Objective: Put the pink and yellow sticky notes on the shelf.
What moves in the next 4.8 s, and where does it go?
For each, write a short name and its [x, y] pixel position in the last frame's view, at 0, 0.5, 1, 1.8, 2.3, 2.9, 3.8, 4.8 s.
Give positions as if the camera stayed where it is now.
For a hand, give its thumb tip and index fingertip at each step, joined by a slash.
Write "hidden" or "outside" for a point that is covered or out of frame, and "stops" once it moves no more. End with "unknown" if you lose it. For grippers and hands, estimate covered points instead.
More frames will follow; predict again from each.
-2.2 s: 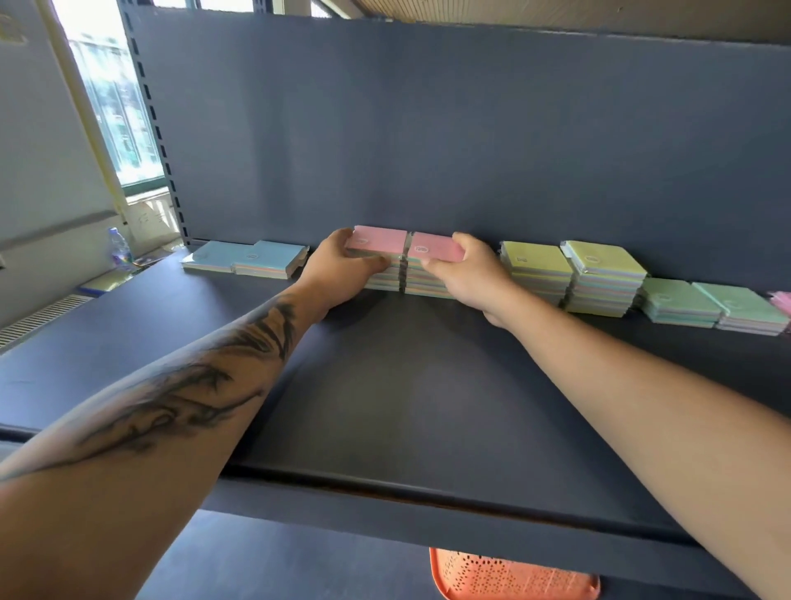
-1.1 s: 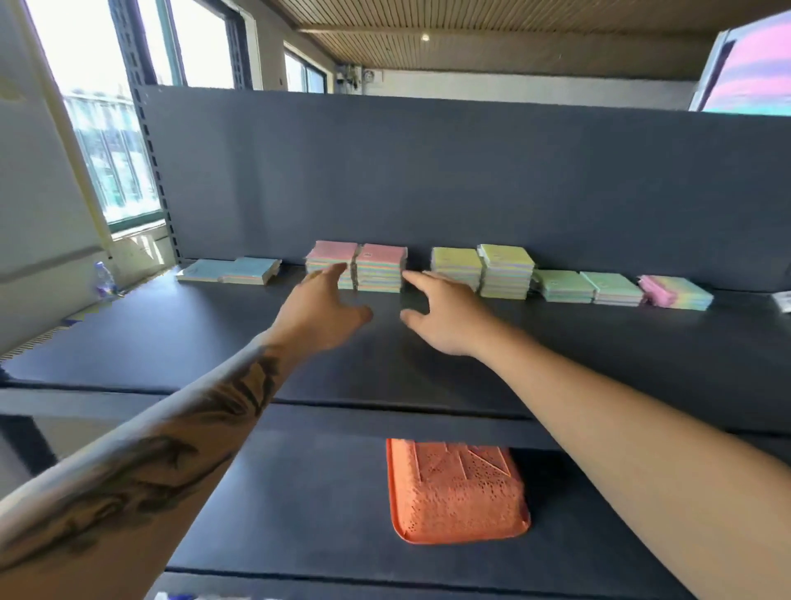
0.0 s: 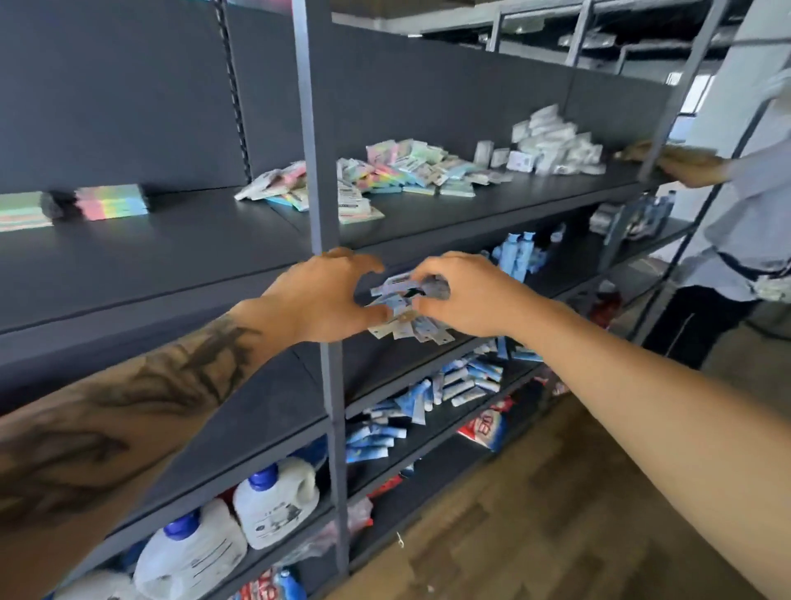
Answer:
pink sticky note pack: hidden hidden hidden [352, 201] [385, 206] [338, 344] hidden outside
pink strip sticky note pack: hidden hidden hidden [308, 168] [375, 164] [358, 280] hidden outside
left hand: [393, 310]/[383, 264] [410, 205]/[388, 187] [379, 195]/[332, 183] [366, 201]/[335, 182] [399, 207]/[377, 195] [360, 343]/[334, 348] unknown
right hand: [415, 300]/[415, 279] [450, 213]/[443, 200] [367, 172]/[354, 163] [314, 181]/[317, 168] [376, 175]/[369, 162] [371, 305]/[342, 273] unknown

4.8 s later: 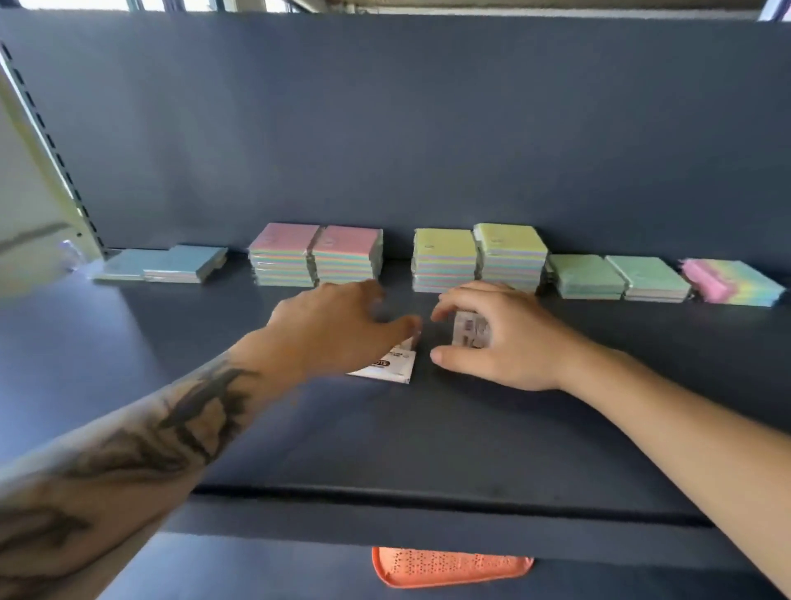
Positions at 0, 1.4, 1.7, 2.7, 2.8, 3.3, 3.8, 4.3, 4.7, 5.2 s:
pink sticky note pack: [388, 362] [381, 315] [381, 311] [273, 228] [274, 228] [273, 229] [275, 230] [282, 230] stops
pink strip sticky note pack: [471, 330] hidden hidden [448, 351] [448, 351] [448, 351] [448, 351] [483, 346] [477, 348] [465, 350]
left hand: [420, 316]/[391, 301] [365, 306]/[373, 321] [361, 301]/[354, 308] [233, 331]/[230, 304] [233, 331]/[229, 304] [232, 330]/[230, 303] [231, 331]/[229, 306] [408, 359]/[401, 320] [470, 353]/[474, 322] [430, 322]/[458, 324]
right hand: [431, 354]/[433, 321] [381, 360]/[387, 281] [379, 351]/[390, 286] [269, 242]/[276, 220] [270, 239]/[281, 226] [273, 239]/[283, 227] [268, 236]/[279, 222] [435, 314]/[446, 322] [491, 330]/[475, 332] [472, 376]/[461, 333]

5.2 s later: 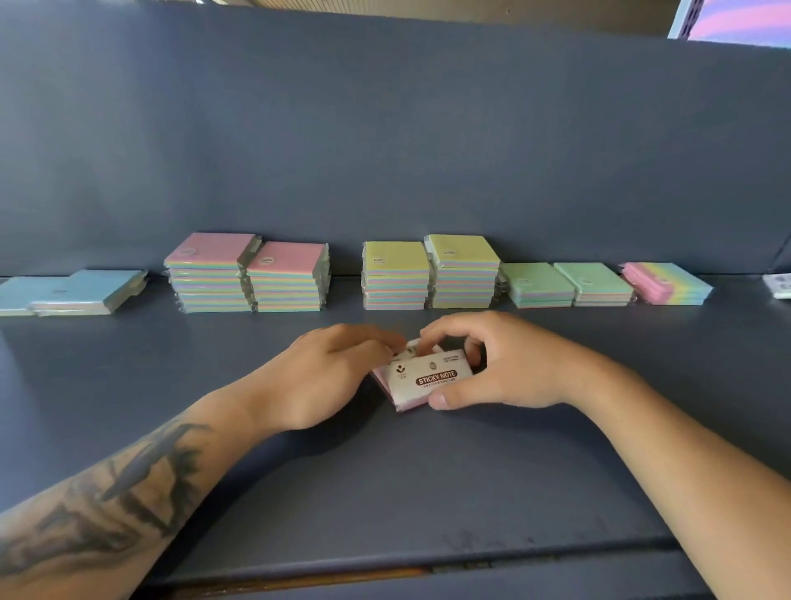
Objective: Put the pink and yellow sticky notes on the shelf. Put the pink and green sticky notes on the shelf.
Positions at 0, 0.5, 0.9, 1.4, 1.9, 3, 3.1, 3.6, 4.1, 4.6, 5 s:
pink strip sticky note pack: [424, 375] [412, 339] [393, 333] [356, 307] [283, 253] stops
left hand: [384, 347]/[414, 345] [394, 348]/[407, 342] [386, 325]/[380, 346] [307, 316]/[308, 347] [240, 371]/[237, 341] [346, 414]/[330, 372] [462, 451]/[422, 389] outside outside outside outside
right hand: [433, 403]/[419, 355] [431, 298]/[446, 333] [399, 390]/[405, 329] [356, 344]/[356, 297] [278, 268]/[286, 248] [385, 342]/[388, 285] [489, 373]/[482, 318] outside outside outside outside

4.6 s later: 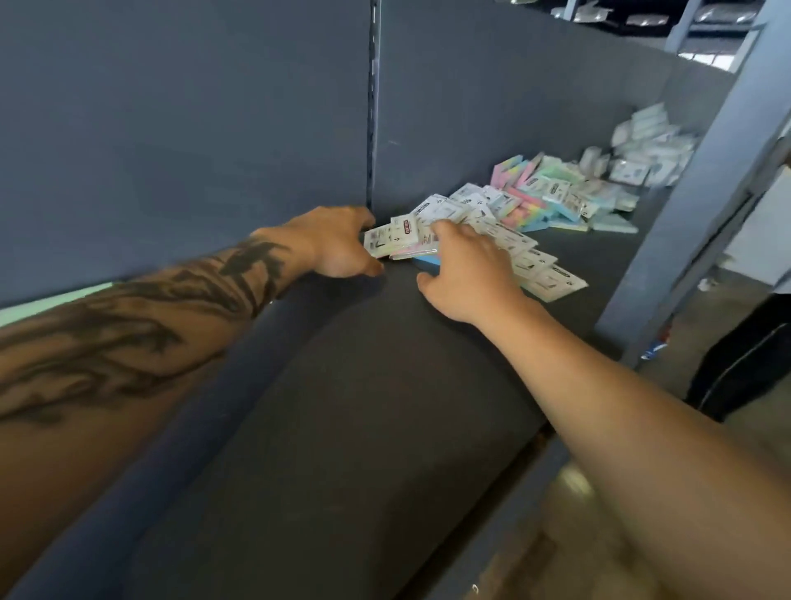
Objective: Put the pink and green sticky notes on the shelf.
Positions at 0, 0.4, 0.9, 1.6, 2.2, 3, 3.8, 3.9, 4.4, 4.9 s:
pink sticky note pack: [384, 238] [394, 235] [377, 238] [36, 571] hidden hidden hidden hidden hidden hidden
yellow sticky note pack: [415, 233] [417, 235] [405, 244] [246, 418] outside stops
left hand: [383, 267]/[373, 228] [384, 265]/[376, 243] [390, 270]/[378, 226] [94, 589]/[21, 446] unknown
right hand: [419, 275]/[435, 239] [418, 265]/[429, 243] [405, 272]/[422, 248] [258, 514]/[267, 425] unknown

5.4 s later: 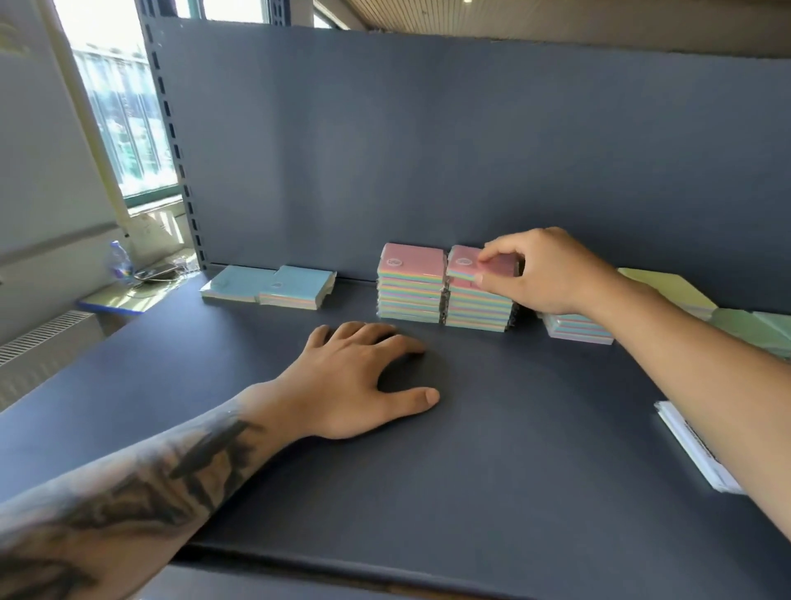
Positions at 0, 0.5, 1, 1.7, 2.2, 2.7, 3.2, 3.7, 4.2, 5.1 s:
yellow sticky note pack: [700, 450] [700, 450] [700, 450] [712, 447] [738, 452] [774, 425] [741, 419] [689, 352] [597, 281] [589, 278]
left hand: [435, 391]/[423, 345] [437, 391]/[424, 347] [440, 391]/[425, 345] [696, 468]/[708, 410] [743, 467]/[748, 434] [740, 425]/[731, 417] [774, 379]/[683, 402] [656, 342]/[644, 381] [617, 407]/[575, 370] [608, 413]/[565, 378]
right hand: [473, 280]/[476, 261] [487, 273]/[475, 256] [487, 276]/[477, 253] [735, 402]/[722, 408] [771, 461]/[747, 436] outside [758, 487]/[771, 395] [702, 397]/[680, 324] [605, 300]/[595, 270] [623, 335]/[628, 254]

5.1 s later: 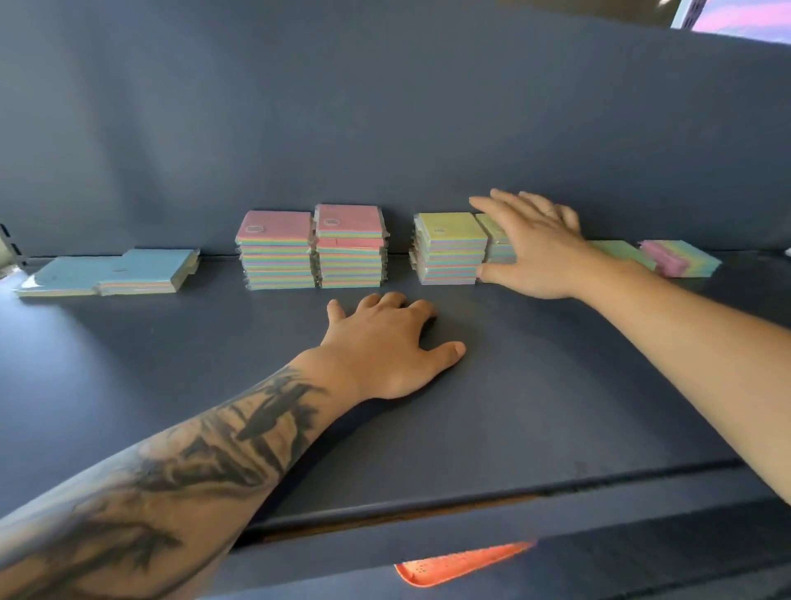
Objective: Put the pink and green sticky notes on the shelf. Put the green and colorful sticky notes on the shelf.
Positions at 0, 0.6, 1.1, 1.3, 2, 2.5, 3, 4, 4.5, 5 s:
left hand: [462, 340]/[434, 318] outside/[775, 404] outside outside outside outside outside outside unknown
right hand: [479, 273]/[476, 199] outside outside outside outside outside outside outside unknown

